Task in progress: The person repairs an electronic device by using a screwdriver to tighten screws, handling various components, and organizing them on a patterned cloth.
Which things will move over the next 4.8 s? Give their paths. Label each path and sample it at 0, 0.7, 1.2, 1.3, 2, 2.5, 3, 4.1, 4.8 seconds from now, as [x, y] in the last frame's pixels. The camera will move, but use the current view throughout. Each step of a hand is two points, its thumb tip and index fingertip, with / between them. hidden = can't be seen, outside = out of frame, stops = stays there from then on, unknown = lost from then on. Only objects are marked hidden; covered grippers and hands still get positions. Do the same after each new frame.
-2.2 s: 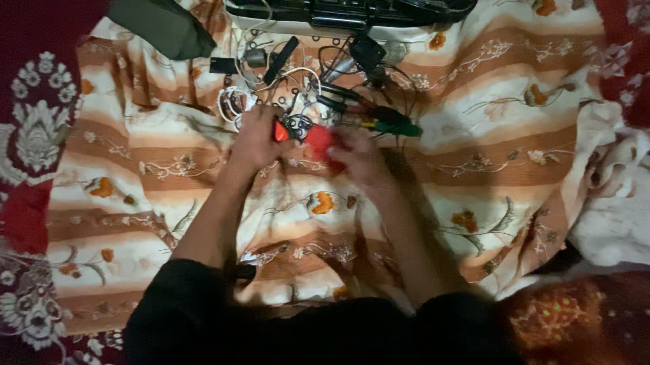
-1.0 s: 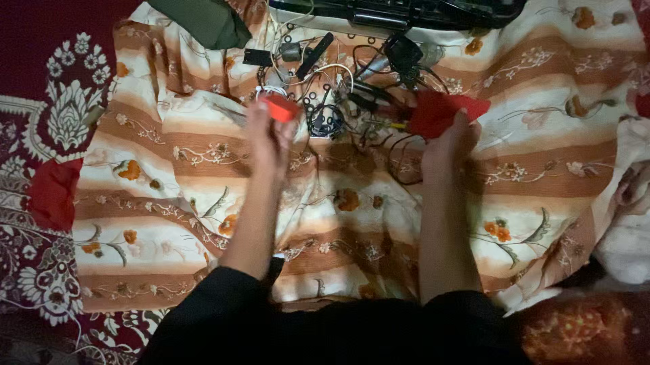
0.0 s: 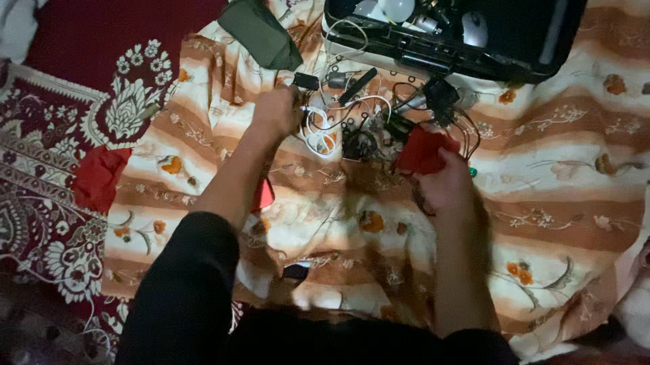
small red cloth: [426, 150] [439, 147] [440, 154] [436, 152] [430, 151] [382, 157] [380, 159] [387, 162] [410, 159]
coiled white cable: [320, 132] [327, 83] [376, 149] stops
small dark grey motor: [336, 79] [336, 79] [343, 82] [341, 84] [352, 129] hidden hidden [366, 156] [360, 152]
left hand: [302, 107]/[297, 102] [310, 48]/[309, 48] [330, 99]/[334, 91] [335, 98]/[343, 85] [355, 141]/[344, 129] [367, 165]/[376, 156] [368, 162]/[385, 157] [362, 156]/[362, 160] [352, 149]/[361, 143]
right hand: [441, 149]/[435, 137] [462, 144]/[448, 134] [462, 146]/[449, 134] [458, 148]/[444, 136] [448, 146]/[432, 136] [380, 163]/[378, 149] [385, 163]/[383, 142] [377, 170]/[384, 160] [403, 162]/[400, 169]

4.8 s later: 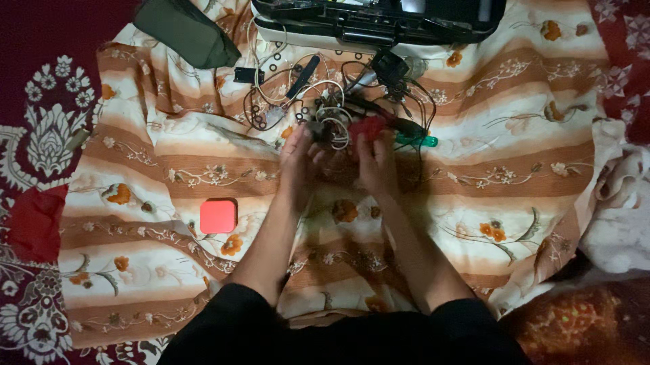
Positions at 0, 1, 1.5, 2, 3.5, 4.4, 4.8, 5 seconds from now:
small red cloth: [369, 129] [341, 150] [347, 146] [337, 158] [338, 154] [336, 159] [342, 152] [348, 147]
small dark grey motor: [316, 131] [328, 129] [330, 131] [330, 139] [326, 139] [324, 141] [328, 136] [331, 134]
left hand: [308, 129]/[316, 121] [317, 137]/[326, 133] [323, 138]/[329, 124] [323, 138]/[330, 129] [325, 136]/[331, 129] [321, 132]/[330, 135] [322, 137]/[328, 126] [325, 139]/[329, 126]
right hand: [362, 133]/[361, 141] [330, 169]/[328, 161] [345, 154]/[336, 157] [321, 176]/[321, 163] [331, 176]/[334, 160] [331, 179]/[334, 165] [328, 164]/[326, 167] [337, 155]/[336, 160]

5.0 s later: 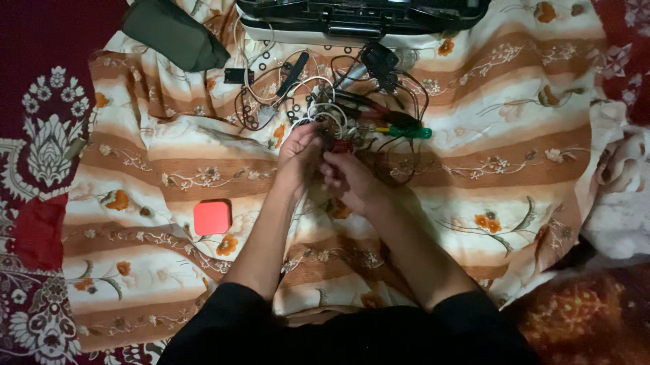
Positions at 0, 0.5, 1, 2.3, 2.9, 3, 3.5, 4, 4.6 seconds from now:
small red cloth: [341, 147] [341, 148] [339, 145] [335, 145] [334, 131] [328, 133] [320, 135] [323, 143] [362, 127]
small dark grey motor: [324, 135] [324, 139] [323, 136] [308, 136] [307, 146] [304, 148] [303, 155] [346, 65] outside
left hand: [318, 140]/[322, 126] [319, 140]/[318, 127] [316, 135]/[324, 133] [296, 131]/[303, 130] [291, 132]/[306, 131] [292, 130]/[309, 132] [302, 134]/[308, 124] [290, 130]/[314, 124] outside
right hand: [331, 156]/[330, 161] [327, 159]/[327, 166] [325, 160]/[325, 158] [327, 149]/[329, 133] [354, 130]/[344, 127] [348, 131]/[340, 125] [332, 145]/[343, 114] [336, 140]/[335, 128] [371, 125]/[369, 118]

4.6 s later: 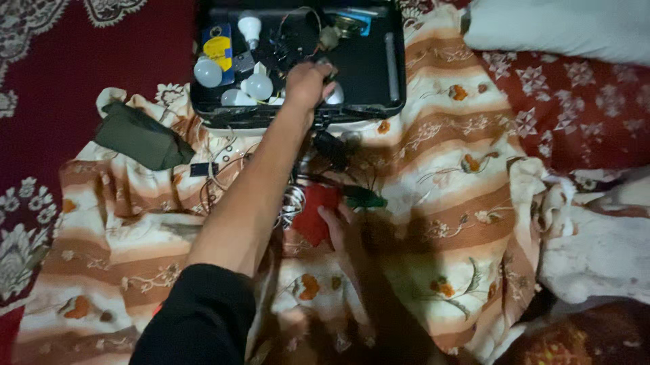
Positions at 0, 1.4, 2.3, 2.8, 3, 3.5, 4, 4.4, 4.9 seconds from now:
small red cloth: [317, 212] [357, 194] [373, 194] [372, 196] [330, 188] [265, 227] [270, 231] [301, 208] [272, 238]
small dark grey motor: [326, 69] [373, 99] stops
shiny translucent cylindrical part: [352, 140] [352, 140] [343, 134] [335, 158] [306, 190] [272, 237] [276, 240] [276, 224] hidden
black power adapter with cord: [329, 146] [329, 146] [307, 145] [301, 163] stops
left hand: [328, 66]/[330, 68] [297, 169]/[290, 160] [361, 164]/[351, 131] [341, 174]/[340, 155] [317, 205]/[309, 181] [258, 227]/[265, 219] [259, 224]/[271, 218] [252, 221]/[271, 219] [271, 228]/[281, 218]
right hand: [324, 209]/[323, 203] [366, 189]/[368, 184] [381, 190]/[380, 181] [376, 195]/[380, 183] [330, 197]/[338, 189] [277, 243]/[276, 233] [280, 241]/[282, 232] [300, 223]/[302, 215] [282, 235]/[289, 218]

